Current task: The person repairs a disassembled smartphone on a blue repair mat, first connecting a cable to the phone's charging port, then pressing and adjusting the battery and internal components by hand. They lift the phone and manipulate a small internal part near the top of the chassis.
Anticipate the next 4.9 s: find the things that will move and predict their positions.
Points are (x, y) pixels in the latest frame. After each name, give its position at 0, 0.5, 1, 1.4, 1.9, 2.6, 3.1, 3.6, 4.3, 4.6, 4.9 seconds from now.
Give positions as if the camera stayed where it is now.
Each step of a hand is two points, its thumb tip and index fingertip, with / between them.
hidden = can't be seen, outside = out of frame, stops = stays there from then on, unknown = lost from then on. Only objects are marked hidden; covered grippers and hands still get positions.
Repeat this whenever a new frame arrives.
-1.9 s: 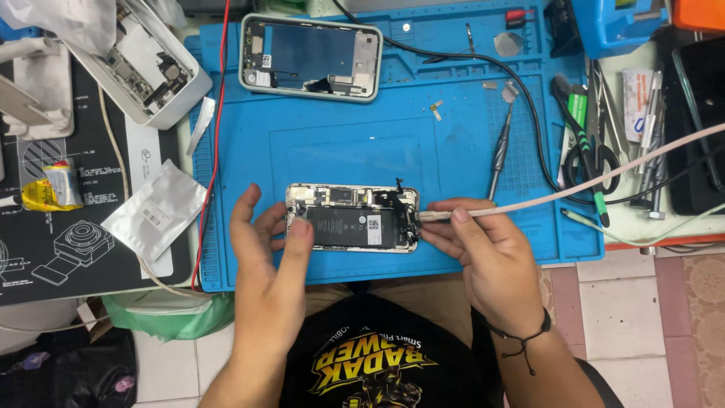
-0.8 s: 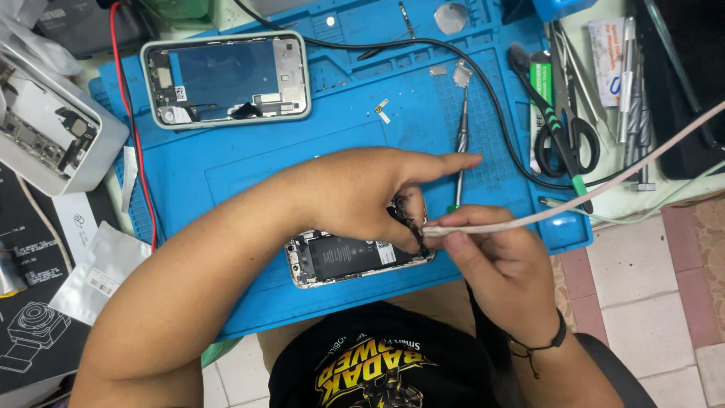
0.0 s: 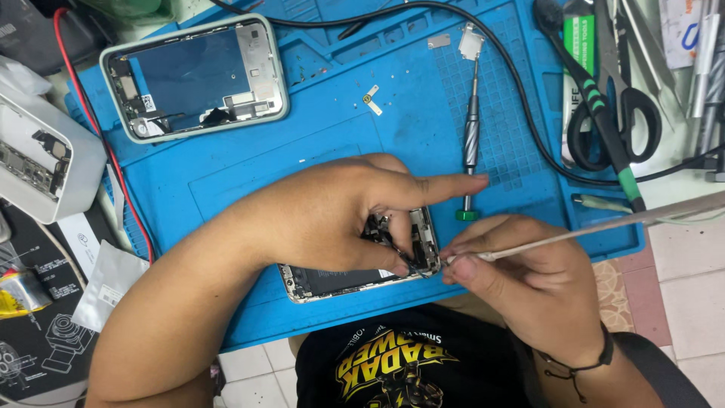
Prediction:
opened smartphone chassis with battery: (357, 275) (399, 246) (393, 245) (359, 274) (350, 278) (344, 278) (340, 277) (337, 276) (372, 223) hidden hidden
pale pink charging cable: (589, 230) (556, 251) (544, 244) (561, 231) (563, 212) (542, 205) (539, 206) (537, 203) (676, 54) (665, 20) (668, 2)
left hand: (401, 279)/(481, 182) (405, 280)/(479, 178) (398, 284)/(472, 177) (398, 292)/(470, 164) (401, 287)/(485, 157) (393, 276)/(467, 149) (387, 271)/(460, 148) (390, 269)/(461, 143) (383, 256)/(441, 164) (399, 184)/(452, 144) (410, 163)/(462, 133)
right hand: (465, 267)/(470, 259) (457, 275)/(452, 257) (424, 282)/(429, 269) (425, 269)/(435, 257) (432, 257)/(442, 258) (420, 251)/(432, 250) (411, 251)/(423, 249) (407, 252)/(419, 252) (389, 220)/(408, 225) (393, 179)/(392, 179) (396, 153)/(390, 148)

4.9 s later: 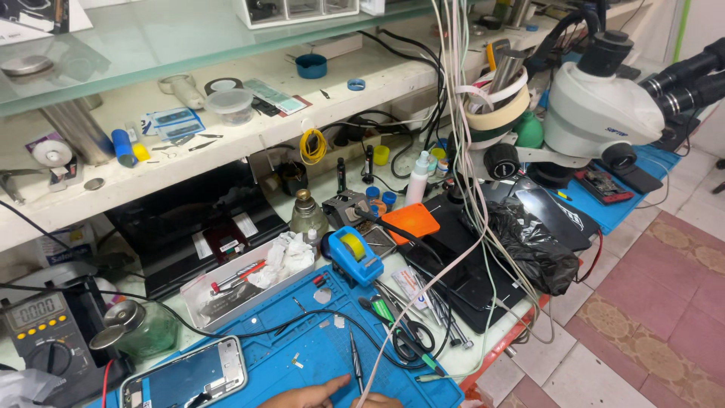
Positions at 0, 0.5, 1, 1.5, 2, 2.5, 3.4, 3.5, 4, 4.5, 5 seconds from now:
pale pink charging cable: (428, 286) (429, 284) (431, 297) (421, 350) (415, 371) (433, 349) (441, 312) (441, 312) (446, 315) stops
left hand: (346, 403)/(373, 370) outside/(361, 371) outside/(360, 372) outside/(308, 383) outside outside outside outside outside outside outside
right hand: (335, 399)/(329, 397) (330, 405)/(335, 406) outside outside outside outside outside stops

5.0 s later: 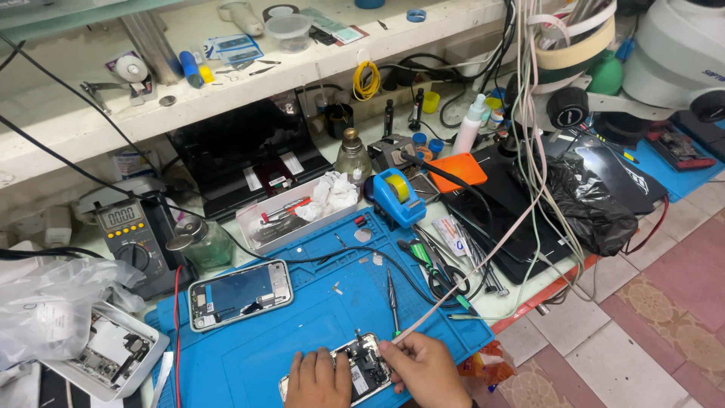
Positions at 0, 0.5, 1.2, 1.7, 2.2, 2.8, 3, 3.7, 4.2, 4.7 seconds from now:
opened smartphone chassis with battery: (351, 371) (351, 370) (352, 370) (353, 381) (340, 391) (327, 398) (323, 401) (319, 404) (347, 384) (345, 375)
pale pink charging cable: (481, 263) (482, 261) (481, 262) (491, 270) (476, 285) stops
left hand: (345, 365)/(342, 345) (344, 365)/(343, 343) (347, 372)/(346, 345) outside/(335, 383) outside/(286, 365) outside/(281, 386) outside/(281, 390) outside/(276, 396) (318, 391)/(312, 361) (321, 391)/(300, 350)
right hand: (382, 343)/(385, 356) (381, 342)/(385, 356) (378, 337)/(382, 352) (404, 347)/(406, 357) (423, 354)/(421, 361) outside/(350, 367) outside/(348, 368) outside/(342, 371) (341, 405)/(355, 357) (361, 380)/(344, 356)

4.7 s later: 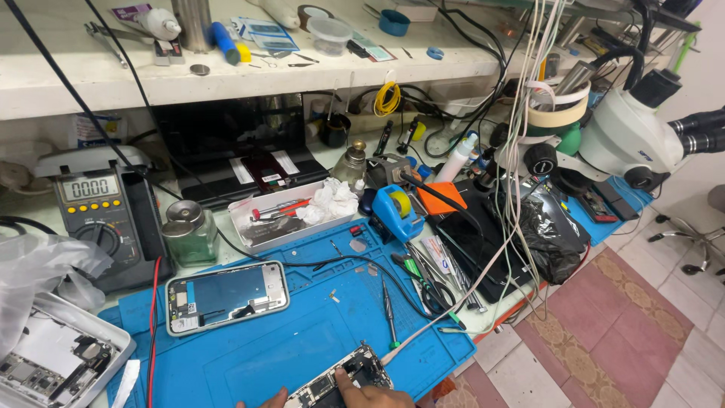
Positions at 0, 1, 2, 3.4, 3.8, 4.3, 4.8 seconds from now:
opened smartphone chassis with battery: (338, 385) (345, 407) outside (338, 383) stops
pale pink charging cable: (476, 283) (488, 285) (488, 294) (485, 269) (484, 269) (486, 270) (488, 264)
left hand: (311, 403)/(290, 359) outside/(287, 407) (383, 392)/(395, 300) (354, 388)/(382, 318) (356, 388)/(384, 325) (357, 388)/(386, 329) (358, 388)/(389, 333)
right hand: (347, 392)/(329, 366) (413, 378)/(397, 355) (412, 373)/(403, 366) (384, 386)/(384, 374) stops

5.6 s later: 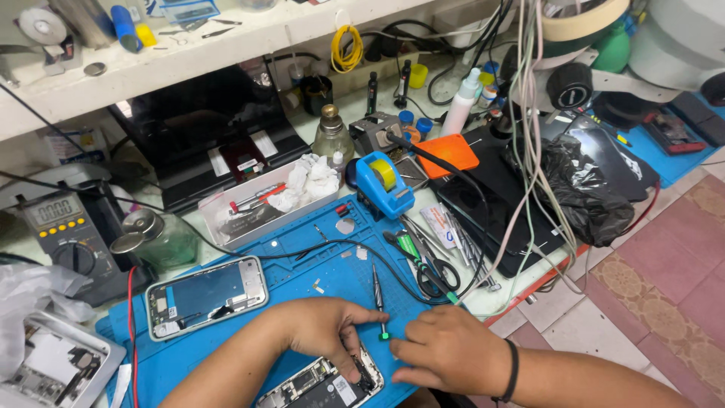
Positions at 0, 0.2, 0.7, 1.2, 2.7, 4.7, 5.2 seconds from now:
opened smartphone chassis with battery: (322, 385) (320, 399) (325, 407) (325, 407) outside hidden hidden
pale pink charging cable: (504, 240) (519, 256) (529, 268) (533, 271) (554, 257) (557, 185) (551, 166)
left hand: (350, 385)/(389, 317) (348, 392)/(388, 326) (374, 369)/(389, 300) outside/(288, 355) outside unknown
right hand: (400, 380)/(400, 351) (421, 375)/(423, 354) (462, 394)/(459, 372) outside/(475, 388) (485, 332)/(491, 322) (538, 251)/(545, 246) (536, 247)/(542, 237)

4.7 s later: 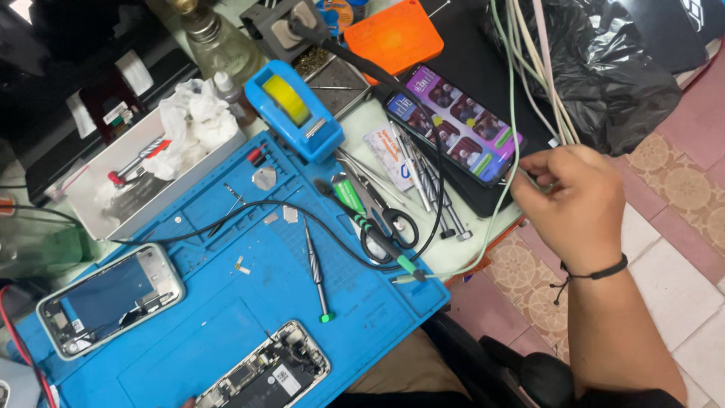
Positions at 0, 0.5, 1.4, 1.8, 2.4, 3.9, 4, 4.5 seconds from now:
opened smartphone chassis with battery: hidden hidden (268, 391) outside outside outside outside outside
pale pink charging cable: (548, 74) (543, 41) hidden hidden hidden hidden hidden hidden
right hand: (517, 175)/(527, 168) (514, 170)/(523, 157) (458, 334)/(454, 309) (288, 394)/(259, 385) outside/(268, 364) (293, 391)/(277, 352) (293, 391)/(277, 351) (294, 393)/(286, 347)

